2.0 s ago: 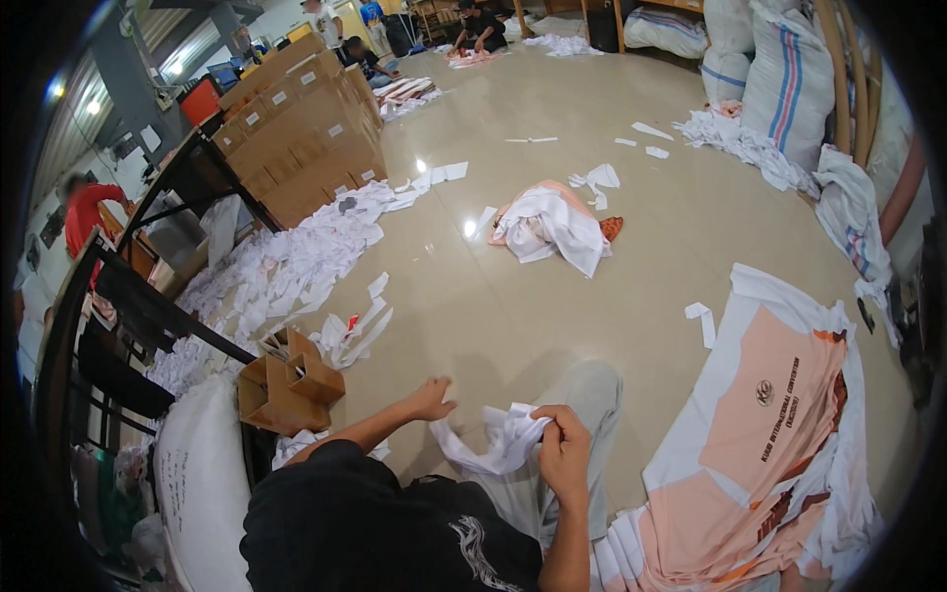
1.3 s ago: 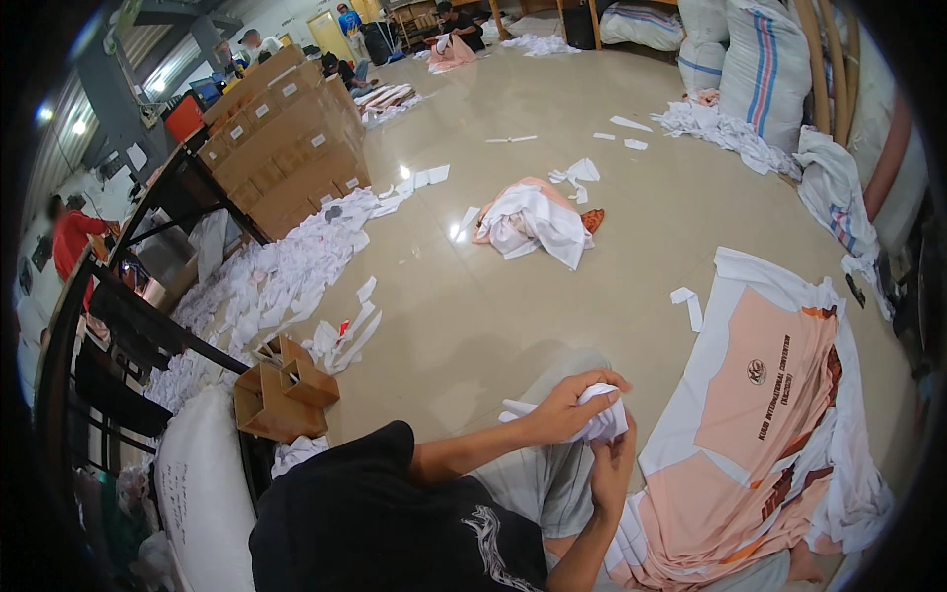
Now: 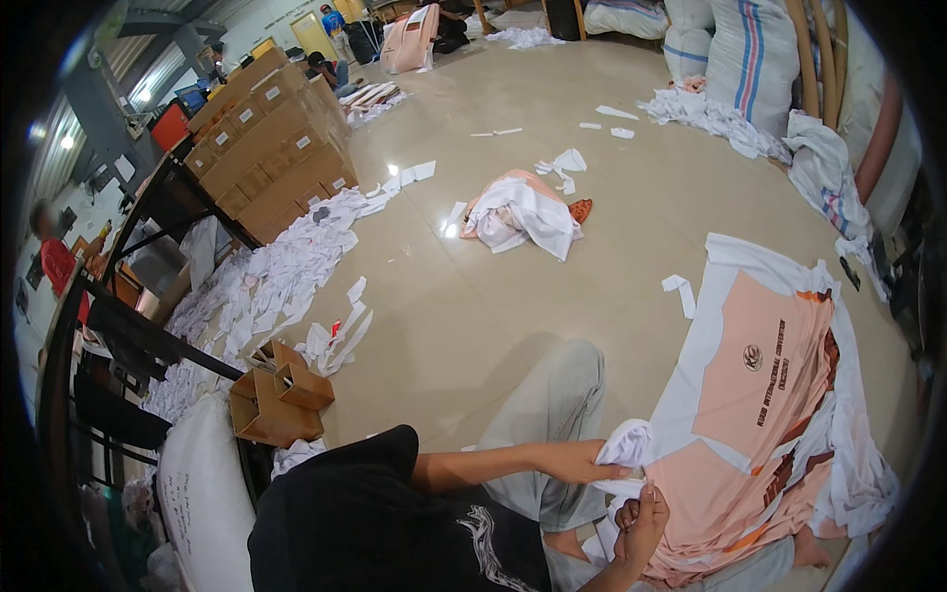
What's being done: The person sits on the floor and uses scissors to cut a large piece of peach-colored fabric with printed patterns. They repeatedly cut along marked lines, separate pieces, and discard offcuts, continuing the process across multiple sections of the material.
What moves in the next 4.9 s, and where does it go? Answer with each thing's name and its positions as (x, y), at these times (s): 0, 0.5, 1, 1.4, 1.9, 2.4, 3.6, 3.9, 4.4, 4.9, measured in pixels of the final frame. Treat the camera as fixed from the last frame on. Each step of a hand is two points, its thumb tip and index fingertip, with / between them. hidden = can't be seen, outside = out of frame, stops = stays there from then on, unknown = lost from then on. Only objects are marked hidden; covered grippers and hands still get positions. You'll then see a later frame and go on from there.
white fabric scrap: (624, 451) (606, 485) (614, 474) (621, 469) (615, 478) (604, 471) (610, 496) (622, 489) (589, 439) (379, 453)
left hand: (619, 477)/(620, 474) (582, 492)/(586, 479) (604, 484)/(610, 485) (609, 478)/(624, 471) (593, 474)/(620, 484) (589, 456)/(607, 478) (597, 507)/(611, 502) (597, 489)/(606, 486) (550, 432)/(550, 432) (419, 441)/(408, 435)
right hand: (648, 487)/(634, 493) (610, 485)/(611, 478) (614, 484)/(616, 484) (619, 488)/(624, 485) (620, 492)/(623, 488) (608, 495)/(617, 491) (643, 481)/(631, 479) (658, 480)/(646, 487) (690, 481)/(692, 481) (672, 505)/(686, 506)

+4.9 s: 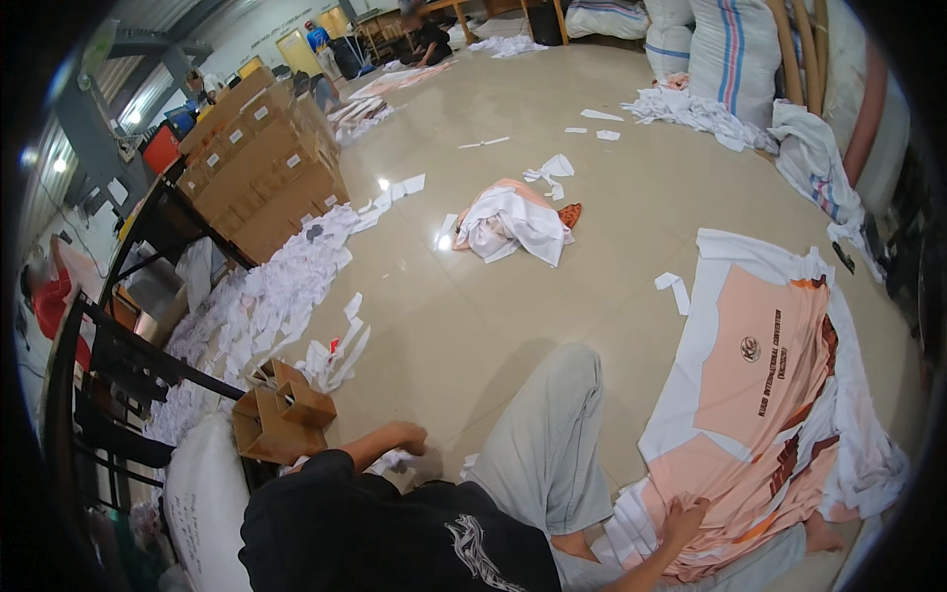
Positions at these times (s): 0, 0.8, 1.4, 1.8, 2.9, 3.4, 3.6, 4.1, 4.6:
large peach printed fabric sheet: (758, 414) (742, 406) (674, 350) (688, 351) (750, 381) (687, 389) (674, 404) (739, 339) (744, 322)
left hand: (427, 449)/(416, 444) (629, 371)/(632, 364) (479, 306)/(478, 296) (636, 358)/(646, 315) (623, 296)/(640, 267) (548, 343)/(561, 329) (604, 273)/(610, 264) (684, 367)/(696, 335) (581, 221)/(581, 213)
right hand: (681, 502)/(696, 502) (696, 477)/(736, 461) (662, 420)/(671, 415) (600, 400)/(595, 400) (813, 303)/(818, 289) (712, 508)/(726, 481) (759, 469)/(763, 457) (777, 405)/(797, 393) (784, 437)/(790, 436)

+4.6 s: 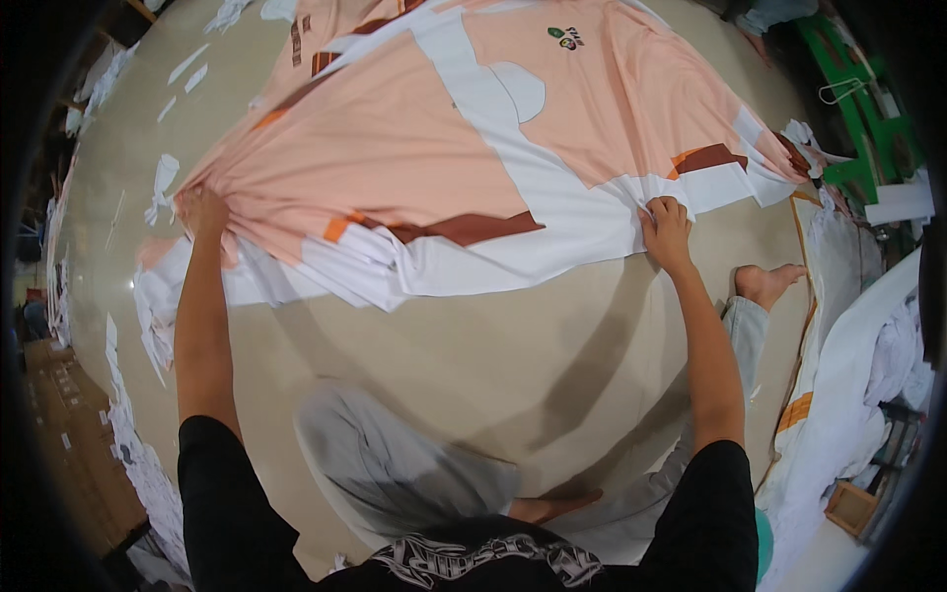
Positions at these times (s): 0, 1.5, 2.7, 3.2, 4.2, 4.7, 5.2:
large peach printed fabric sheet: (473, 148) (488, 264) (451, 270) (445, 279) (457, 279) (449, 270) (439, 267)
black scissors: hidden (697, 476) (703, 458) (724, 460) (523, 471) (513, 415) (496, 371)
left hand: (217, 206)/(211, 196) (348, 383)/(348, 361) (501, 397)/(501, 388) (489, 390)/(488, 383) (494, 406)/(496, 399) (494, 414)/(500, 404) (500, 417)/(504, 407)
right hand: (639, 215)/(645, 208) (706, 470)/(715, 467) (692, 452)/(690, 462) (737, 470)/(716, 462) (527, 433)/(529, 447) (524, 380)/(532, 399) (512, 333)/(527, 358)

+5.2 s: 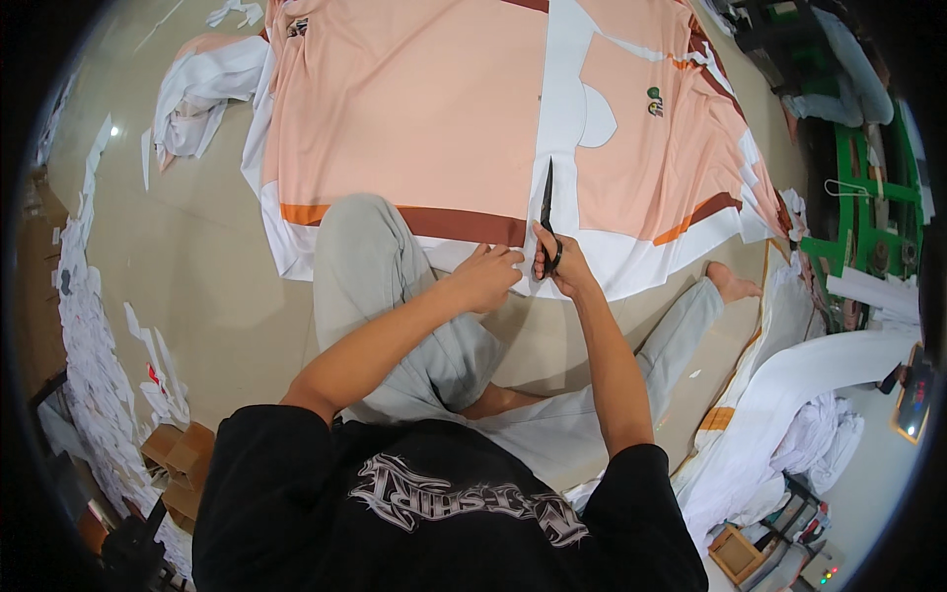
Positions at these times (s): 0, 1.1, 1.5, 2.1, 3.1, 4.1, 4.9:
large peach printed fabric sheet: (511, 141) (496, 113) (495, 106) (502, 88) (556, 84) (517, 138) (484, 145)
black scissors: (547, 222) (556, 121) (563, 91) (568, 48) (607, 289) (624, 266) (546, 234)
left hand: (502, 293)/(506, 287) (500, 299)/(505, 293) (498, 304)/(501, 295) (496, 309)/(499, 299) (333, 220)/(331, 190) (325, 189)/(303, 158) (455, 245)/(470, 237)
right hand: (540, 220)/(541, 249) (548, 110)/(553, 137) (556, 79)/(560, 106) (558, 37)/(565, 62) (593, 305)/(619, 296) (608, 282)/(624, 277) (540, 243)/(554, 266)

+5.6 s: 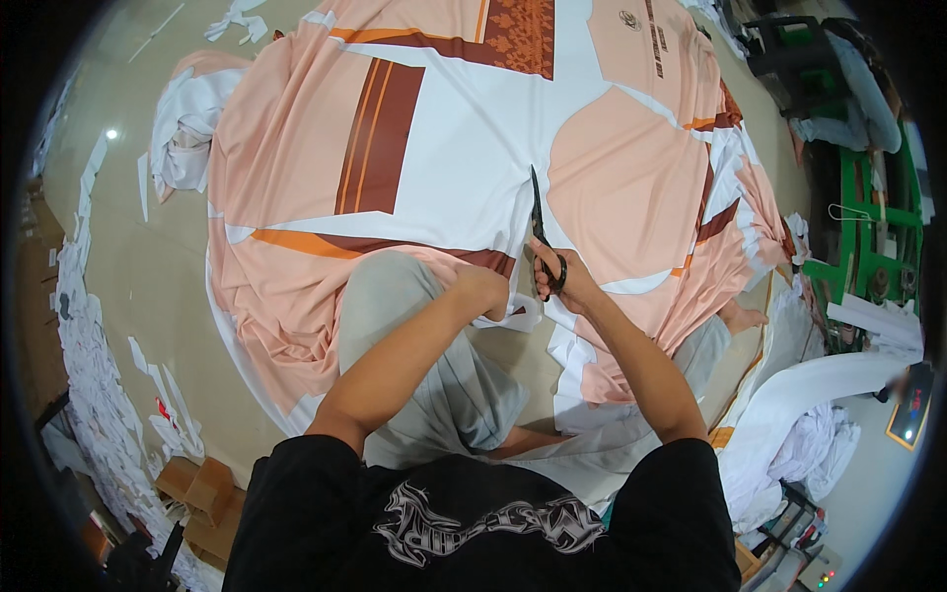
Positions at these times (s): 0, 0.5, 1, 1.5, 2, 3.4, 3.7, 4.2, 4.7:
large peach printed fabric sheet: (496, 178) (498, 168) (498, 160) (501, 158) (501, 158) (547, 134) (527, 173) (520, 175) (502, 170)
black scissors: (542, 237) (539, 171) (546, 146) (572, 93) (571, 73) (654, 269) (644, 336) (529, 228) (529, 160)
left hand: (483, 311)/(486, 304) (485, 315)/(486, 307) (482, 314)/(482, 306) (485, 323)/(479, 313) (482, 335)/(476, 324) (333, 230)/(288, 182) (302, 355)/(273, 323) (376, 184)/(335, 149) (378, 194)/(335, 159)
right hand: (536, 236)/(538, 269) (533, 172)/(525, 205) (538, 130)/(537, 158) (562, 82)/(562, 112) (561, 58)/(565, 82) (636, 280)/(665, 275) (625, 349)/(641, 348) (529, 226)/(521, 264) (527, 167)/(535, 199)

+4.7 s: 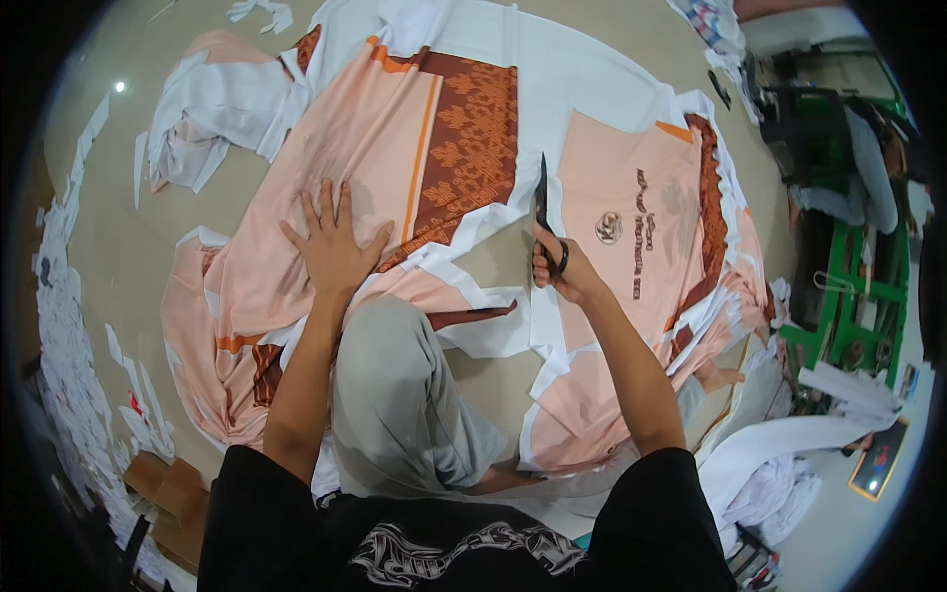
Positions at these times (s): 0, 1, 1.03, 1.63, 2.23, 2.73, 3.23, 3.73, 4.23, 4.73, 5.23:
large peach printed fabric sheet: (511, 215) (464, 251) (466, 249) (463, 236) (641, 284) (641, 284) (641, 284) (641, 284) (641, 284) (630, 298) (591, 279)
black scissors: (545, 219) (541, 90) (542, 90) (541, 34) (593, 420) (659, 482) (634, 507) (590, 501) (593, 504) (594, 515) hidden
peach printed fabric section: hidden hidden hidden hidden (286, 291) (238, 259) (304, 117) (306, 78) (234, 127) stops
left hand: (387, 227)/(347, 183) (396, 232)/(356, 194) (399, 231)/(358, 192) (394, 239)/(354, 199) (357, 335)/(334, 294) (120, 145)/(91, 129) (410, 203)/(429, 149) (298, 129)/(296, 106) (546, 312)/(565, 269) (496, 256)/(501, 247) (210, 253)/(219, 231)
right hand: (542, 226)/(543, 259) (566, 77)/(560, 112) (565, 79)/(562, 113) (552, 27)/(552, 46) (603, 380)/(595, 394) (667, 441)/(645, 444) (617, 485)/(631, 482) (565, 487)/(554, 501) (569, 497)/(565, 506) (662, 444)/(670, 445) (661, 321)/(675, 294)

